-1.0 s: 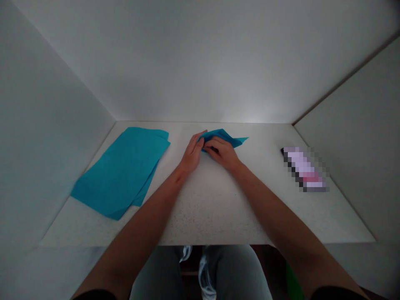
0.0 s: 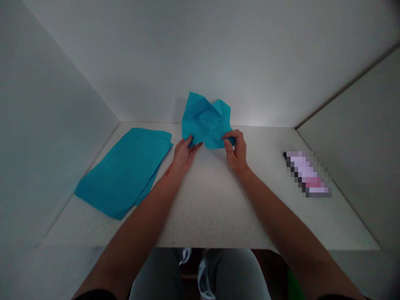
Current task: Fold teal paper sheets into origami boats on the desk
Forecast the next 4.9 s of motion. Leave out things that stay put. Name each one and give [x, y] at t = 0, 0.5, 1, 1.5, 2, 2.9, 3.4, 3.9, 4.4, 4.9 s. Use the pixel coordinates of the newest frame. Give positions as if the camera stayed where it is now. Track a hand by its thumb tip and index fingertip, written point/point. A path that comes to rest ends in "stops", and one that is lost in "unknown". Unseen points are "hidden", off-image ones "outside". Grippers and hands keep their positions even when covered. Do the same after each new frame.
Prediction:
teal paper sheet: [207, 122] [213, 124] [218, 151] [221, 152] [217, 138] [196, 167] [199, 181] [201, 192] [201, 186] [201, 195]
left hand: [191, 135]/[194, 131] [188, 134]/[184, 132] [195, 136]/[187, 129] [205, 146]/[203, 147] [188, 135]/[188, 136] [163, 164]/[156, 162] [207, 237]/[203, 205] [197, 243]/[210, 230] [212, 218]/[210, 216] [210, 253]/[215, 250]
right hand: [225, 140]/[224, 139] [240, 128]/[245, 131] [244, 128]/[243, 135] [247, 127]/[244, 135] [244, 127]/[248, 134] [224, 136]/[228, 138] [220, 142]/[221, 139] [200, 163]/[191, 158] [200, 162]/[192, 152] [204, 154]/[198, 148]

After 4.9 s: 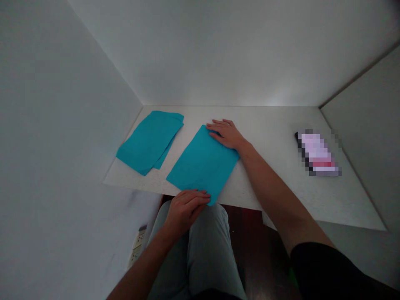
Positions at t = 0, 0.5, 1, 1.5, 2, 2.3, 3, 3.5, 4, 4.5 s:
teal paper sheet: [204, 164] [209, 160] [205, 174] [117, 131] [149, 141] [134, 131] [150, 131] [154, 138] stops
left hand: [205, 202]/[210, 202] [201, 201]/[196, 157] [182, 196]/[189, 185] [122, 150]/[123, 148] [129, 148]/[126, 142] [118, 127]/[104, 114] [127, 144]/[120, 142] [167, 134]/[164, 123] [165, 130]/[154, 124] [159, 138]/[149, 129]
right hand: [211, 132]/[206, 127] [243, 104]/[239, 111] [260, 104]/[254, 108] [255, 107]/[249, 108] [252, 106]/[247, 109] [247, 105]/[246, 110] [242, 107]/[240, 112] [239, 107]/[237, 113] [236, 108]/[235, 114] [232, 110]/[232, 115]

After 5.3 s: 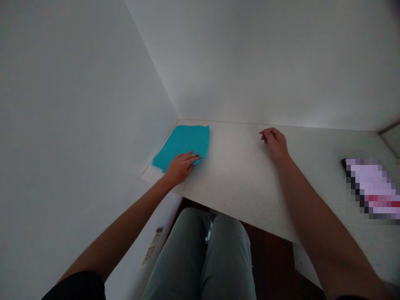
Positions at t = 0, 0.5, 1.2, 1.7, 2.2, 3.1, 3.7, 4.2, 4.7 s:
teal paper sheet: [183, 148] [241, 174] [232, 161] [233, 158] [241, 144] [240, 143] [240, 140] [247, 138] [250, 140]
left hand: [195, 163]/[202, 158] [252, 224]/[252, 185] [216, 163]/[216, 156] [240, 169]/[238, 152] [242, 163]/[244, 149] [242, 164]/[242, 143] [240, 151]/[242, 145] [241, 153]/[233, 135] [234, 151]/[234, 135]
right hand: [262, 128]/[261, 134] [262, 128]/[260, 134] [253, 133]/[250, 140] [272, 124]/[261, 133] [260, 129]/[258, 136] [249, 165]/[245, 155] [251, 149]/[251, 145] [248, 152]/[241, 146] [256, 148]/[255, 148]

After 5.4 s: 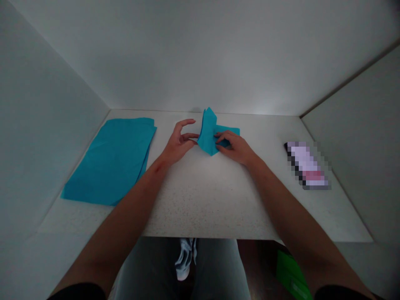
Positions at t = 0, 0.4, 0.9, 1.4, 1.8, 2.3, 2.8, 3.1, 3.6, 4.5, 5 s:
teal paper sheet: [212, 135] [210, 140] [211, 140] [210, 143] [208, 139] [214, 143] [209, 156] [209, 146] [206, 144] [208, 134] [208, 132]
left hand: [198, 140]/[195, 121] [195, 147]/[199, 139] [194, 139]/[193, 138] [206, 153]/[204, 147] [201, 147]/[204, 141] [196, 148]/[207, 143] [207, 159]/[207, 149] [206, 166]/[208, 142] [196, 142]/[193, 136] [197, 135]/[192, 138] [195, 133]/[192, 135]
right hand: [218, 147]/[217, 145] [214, 152]/[208, 149] [214, 150]/[209, 149] [214, 153]/[208, 136] [212, 148]/[211, 145] [222, 136]/[216, 133] [213, 148]/[212, 143] [215, 142]/[219, 141] [216, 145]/[219, 143] [227, 132]/[225, 130] [222, 136]/[224, 139]

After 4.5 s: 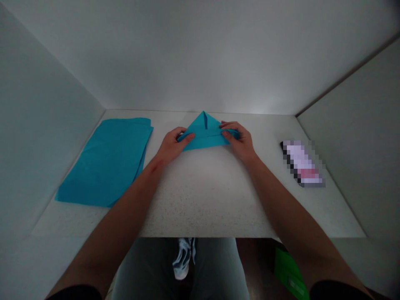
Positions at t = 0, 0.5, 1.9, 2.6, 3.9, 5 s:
teal paper sheet: [205, 134] [204, 132] [210, 122] [208, 135] [208, 125] [208, 127]
left hand: [194, 135]/[189, 138] [192, 133]/[188, 135] [188, 130]/[182, 133] [183, 128]/[182, 124] [187, 131]/[191, 123] [190, 133]/[190, 128]
right hand: [224, 132]/[221, 129] [219, 136]/[220, 138] [231, 127]/[226, 121] [231, 125]/[230, 124] [233, 127]/[234, 117] [236, 122]/[236, 125]

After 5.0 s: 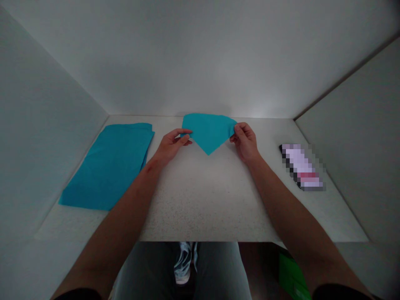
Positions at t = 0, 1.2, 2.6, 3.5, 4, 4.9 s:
teal paper sheet: [208, 132] [208, 135] [206, 136] [205, 123] [206, 128] [205, 136]
left hand: [190, 137]/[190, 132] [190, 138]/[182, 124] [183, 132]/[182, 130] [187, 132]/[184, 134] [190, 135]/[184, 133] [191, 140]/[188, 141]
right hand: [235, 126]/[235, 129] [228, 132]/[232, 118] [225, 133]/[227, 129] [227, 131]/[228, 131] [225, 132]/[228, 129] [222, 135]/[217, 132]

